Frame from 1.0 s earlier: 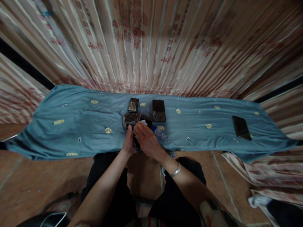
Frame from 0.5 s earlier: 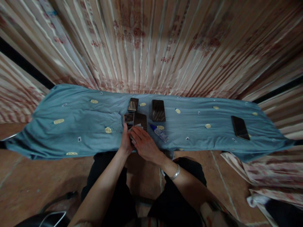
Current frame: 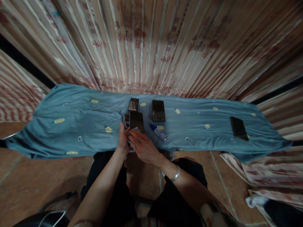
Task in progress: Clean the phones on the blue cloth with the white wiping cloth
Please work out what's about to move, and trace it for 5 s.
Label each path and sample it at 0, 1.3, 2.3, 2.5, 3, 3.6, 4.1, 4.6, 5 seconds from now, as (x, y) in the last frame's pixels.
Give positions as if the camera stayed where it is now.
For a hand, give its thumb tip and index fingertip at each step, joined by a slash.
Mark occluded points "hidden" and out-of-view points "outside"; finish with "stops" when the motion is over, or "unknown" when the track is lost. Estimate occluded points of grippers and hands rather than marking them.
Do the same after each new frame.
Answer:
lavender smartphone with black screen: (137, 126) (142, 132) (136, 127) (136, 127) (134, 126) (131, 126) (132, 126) (132, 125) (137, 127)
white wiping cloth: (134, 130) (147, 119) (141, 124) (141, 126) (140, 132) (136, 132) (132, 132) (131, 133) (137, 129)
left hand: (122, 125)/(138, 122) (133, 124)/(145, 125) (125, 124)/(136, 120) (124, 124)/(135, 120) (121, 123)/(133, 119) (117, 123)/(132, 119) (120, 124)/(133, 119) (119, 124)/(133, 120) (126, 124)/(136, 119)
right hand: (131, 144)/(127, 137) (147, 123)/(146, 114) (140, 134)/(140, 123) (141, 136)/(139, 125) (139, 143)/(137, 132) (140, 144)/(134, 134) (133, 147)/(127, 137) (133, 148)/(126, 137) (137, 141)/(131, 131)

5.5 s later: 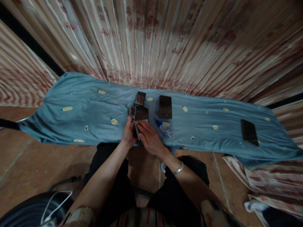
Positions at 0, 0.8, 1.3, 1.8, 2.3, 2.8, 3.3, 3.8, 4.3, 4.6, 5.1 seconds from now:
lavender smartphone with black screen: (141, 120) (142, 121) (143, 123) (145, 125) (146, 129) (146, 130) (145, 127) (143, 124) (141, 123) stops
white wiping cloth: (140, 123) (140, 124) (142, 122) (146, 118) (148, 114) (148, 115) (151, 114) (146, 117) (143, 119) (146, 117) (142, 121)
left hand: (130, 118)/(143, 115) (131, 117)/(143, 116) (133, 118)/(143, 117) (136, 117)/(147, 119) (139, 120)/(149, 120) (141, 118)/(148, 119) (139, 117)/(148, 119) (135, 118)/(144, 116) (132, 118)/(141, 115) (135, 117)/(143, 115) (131, 117)/(141, 114)
right hand: (140, 135)/(135, 126) (140, 133)/(133, 126) (140, 133)/(135, 125) (143, 129)/(138, 121) (148, 125)/(144, 116) (147, 125)/(143, 116) (151, 122)/(148, 114) (146, 127)/(142, 118) (143, 130)/(139, 120) (146, 127)/(141, 117) (142, 131)/(137, 121)

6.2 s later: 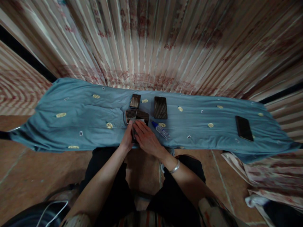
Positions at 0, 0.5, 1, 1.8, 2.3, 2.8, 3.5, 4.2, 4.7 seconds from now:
lavender smartphone with black screen: (140, 126) (141, 128) (141, 130) (136, 124) (138, 124) (140, 124) (140, 126) (136, 127) (133, 128)
white wiping cloth: (139, 122) (140, 118) (145, 116) (137, 123) (143, 118) (146, 119) (149, 119) (146, 124) (140, 123)
right hand: (135, 135)/(131, 125) (139, 129)/(136, 120) (144, 126)/(141, 116) (138, 134)/(133, 124) (144, 127)/(142, 116) (145, 123)/(147, 113) (146, 122)/(144, 115) (144, 122)/(142, 119) (139, 124)/(136, 120)

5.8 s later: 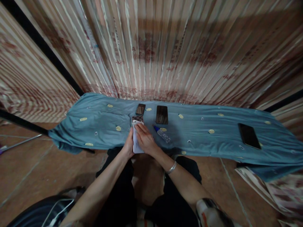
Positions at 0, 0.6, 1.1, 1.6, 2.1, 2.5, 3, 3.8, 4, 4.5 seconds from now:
lavender smartphone with black screen: (138, 137) (139, 141) (137, 139) (135, 144) (140, 144) (142, 143) stops
white wiping cloth: (137, 123) (136, 124) (132, 124) (134, 128) (139, 128) (141, 126) (145, 127) stops
left hand: (132, 128)/(143, 128) (132, 129)/(143, 129) (130, 129)/(140, 128) (128, 136)/(137, 134) (136, 135)/(142, 130) (139, 135)/(146, 131) stops
right hand: (136, 134)/(132, 125) (134, 135)/(133, 124) (130, 132)/(129, 122) (131, 141)/(131, 130) (137, 140)/(137, 129) (140, 136)/(140, 126) (144, 134)/(143, 126) stops

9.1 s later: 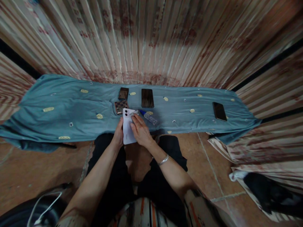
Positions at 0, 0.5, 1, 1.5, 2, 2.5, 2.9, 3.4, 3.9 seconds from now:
white wiping cloth: (133, 113) (134, 113) (135, 113) (135, 110) (131, 111) (136, 112) (133, 116) (134, 116) (132, 124)
right hand: (130, 125)/(130, 116) (131, 126)/(130, 117) (131, 125)/(130, 117) (133, 121)/(130, 111) (130, 124)/(126, 114) (135, 119)/(134, 110) (131, 124)/(131, 115) (132, 125)/(131, 116) (135, 134)/(128, 125)

